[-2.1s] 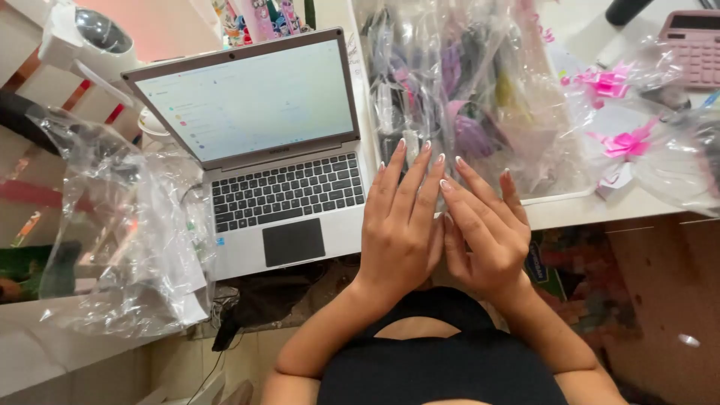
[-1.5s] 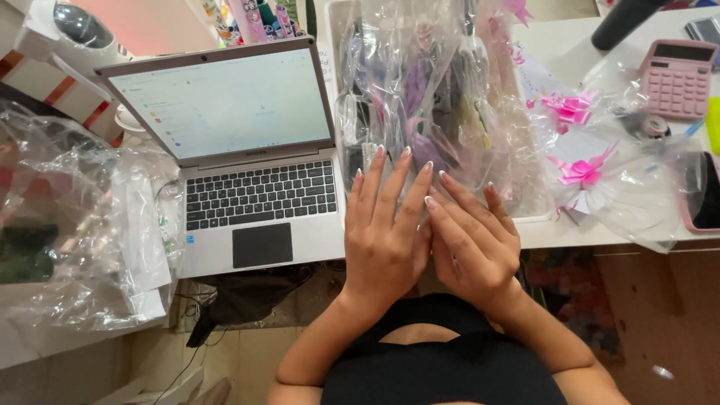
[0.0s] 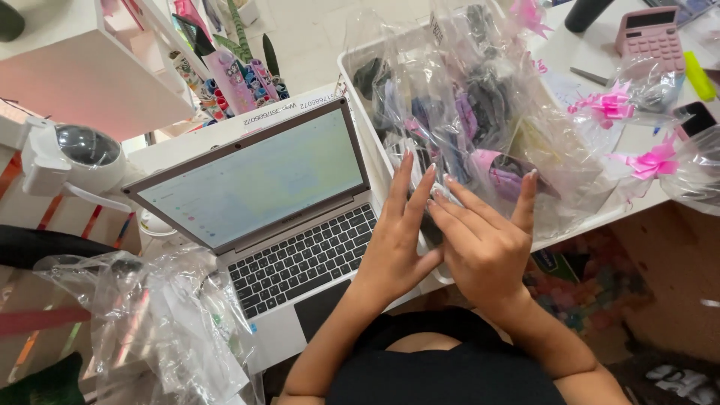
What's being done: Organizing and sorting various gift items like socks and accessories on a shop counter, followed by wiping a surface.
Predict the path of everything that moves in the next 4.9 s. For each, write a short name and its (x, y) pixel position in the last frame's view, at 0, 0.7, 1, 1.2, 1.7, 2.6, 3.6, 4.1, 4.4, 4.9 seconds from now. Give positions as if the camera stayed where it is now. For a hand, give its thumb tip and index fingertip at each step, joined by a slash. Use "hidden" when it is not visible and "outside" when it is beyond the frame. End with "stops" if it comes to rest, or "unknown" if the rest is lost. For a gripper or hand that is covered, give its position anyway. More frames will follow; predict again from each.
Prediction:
clear bag of assorted colorful socks: (399, 129) (402, 155) (397, 192) (471, 227) outside outside (590, 117) (598, 112) stops
left hand: (448, 242)/(434, 173) (428, 288)/(412, 270) (438, 318)/(406, 310) (520, 390)/outside outside outside (549, 148)/(559, 138) (591, 127)/(566, 95) (621, 113)/(613, 85) (620, 117)/(610, 89)
right hand: (453, 212)/(429, 208) (430, 365)/(415, 329) outside/(506, 310) outside/(572, 286) outside outside (666, 118)/(685, 74) (623, 132)/(632, 86) stops

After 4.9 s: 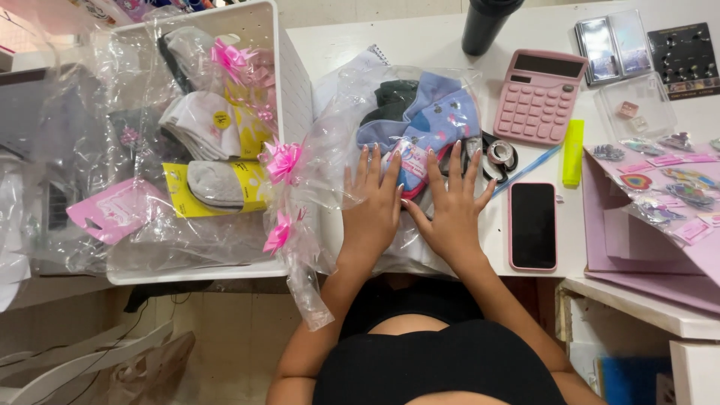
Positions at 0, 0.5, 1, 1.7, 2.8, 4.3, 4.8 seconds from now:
gift bag with star hair clip: (283, 236) (283, 236) (283, 236) (304, 311) outside outside outside
left hand: (401, 186)/(399, 153) (291, 227)/(328, 189) (130, 254)/(152, 214) (229, 316)/(194, 260) outside outside outside
right hand: (401, 202)/(430, 155) (314, 228)/(315, 160) (239, 258)/(215, 202) (222, 350)/(265, 260) outside outside outside

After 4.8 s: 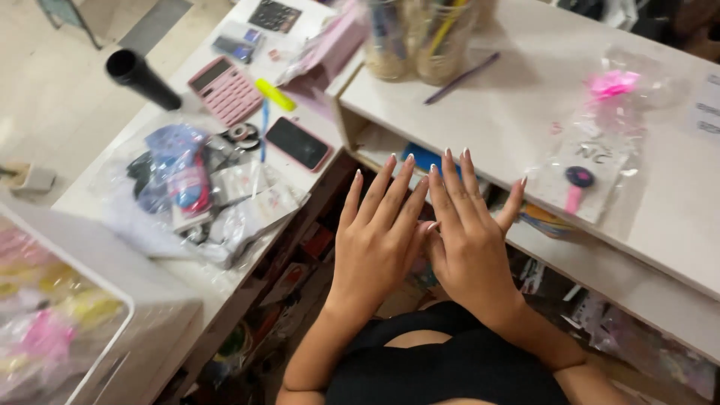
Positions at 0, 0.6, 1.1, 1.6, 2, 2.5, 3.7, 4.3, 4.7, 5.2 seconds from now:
gift bag with long pink accessory: (47, 335) (47, 335) (59, 319) (71, 303) (66, 283) (198, 319) outside (710, 176) (697, 177) (697, 177)
left hand: (432, 219)/(429, 178) (98, 365)/(87, 332) outside (46, 328)/outside (11, 367)/outside (149, 372)/(133, 374) (717, 210)/outside (708, 214)/outside (697, 213)/outside (500, 250)/(497, 208)
right hand: (431, 224)/(428, 172) (151, 344)/(107, 314) (81, 348)/outside (72, 320)/(70, 315) (30, 323)/(17, 274) (181, 370)/(198, 289) outside (715, 215)/outside (706, 218)/outside (476, 267)/(501, 207)

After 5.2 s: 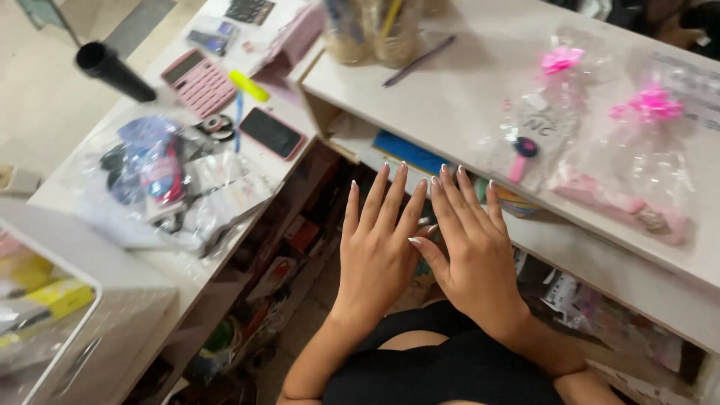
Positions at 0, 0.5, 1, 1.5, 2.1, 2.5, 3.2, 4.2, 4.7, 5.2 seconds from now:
gift bag with pink baby bib: (11, 247) (11, 247) (11, 247) (11, 247) (12, 244) (23, 254) outside (345, 272) (678, 241) outside
left hand: (432, 222)/(425, 181) (196, 330)/(160, 306) (58, 346)/(7, 334) outside outside outside outside (303, 292)/(303, 231) (643, 270)/(689, 211) outside
right hand: (409, 239)/(431, 181) (177, 360)/(167, 301) (49, 374)/(22, 328) outside (4, 256)/outside outside outside (363, 315)/(343, 289) outside outside

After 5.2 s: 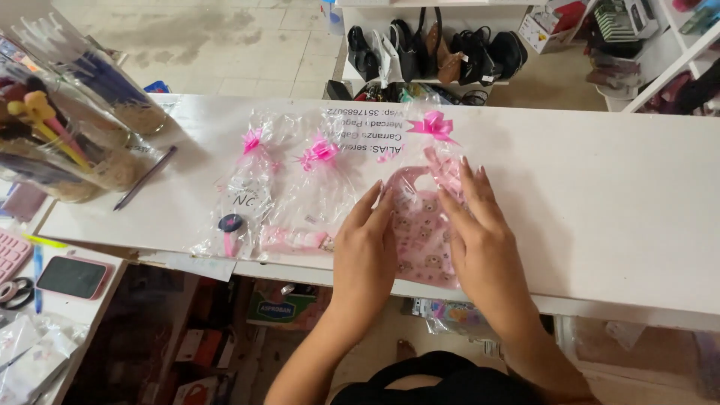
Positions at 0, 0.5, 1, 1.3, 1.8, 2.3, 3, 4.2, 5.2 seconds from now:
gift bag with pink baby bib: (425, 214) (417, 200) (437, 207) stops
left hand: (385, 217)/(393, 190) (424, 240)/(428, 196) (414, 240)/(415, 197) (367, 267)/(367, 219) outside/(95, 369) outside outside outside outside
right hand: (451, 219)/(439, 192) (429, 235)/(418, 191) (422, 240)/(424, 193) (373, 272)/(366, 231) outside/(112, 362) outside outside outside outside

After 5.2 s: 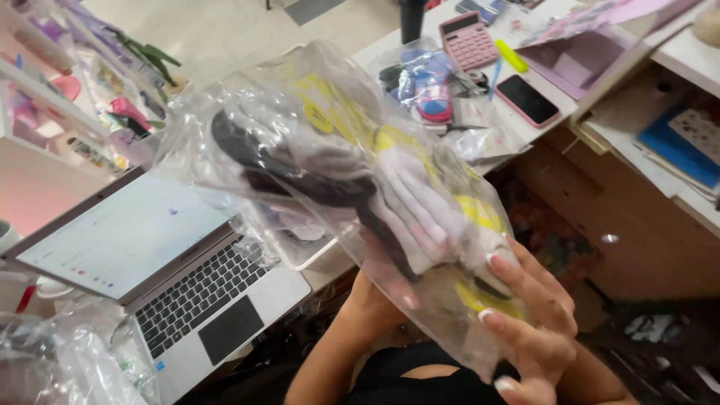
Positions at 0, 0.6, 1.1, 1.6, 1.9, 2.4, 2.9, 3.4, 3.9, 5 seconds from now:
bag of white socks with yellow labels: (360, 186) (714, 294) outside outside outside outside outside outside outside hidden
left hand: (569, 307)/(598, 342) (711, 367)/(674, 254) outside outside outside outside outside outside outside (490, 308)/(462, 276)
right hand: (487, 344)/(485, 348) outside outside outside outside outside outside outside outside (496, 303)/(459, 276)

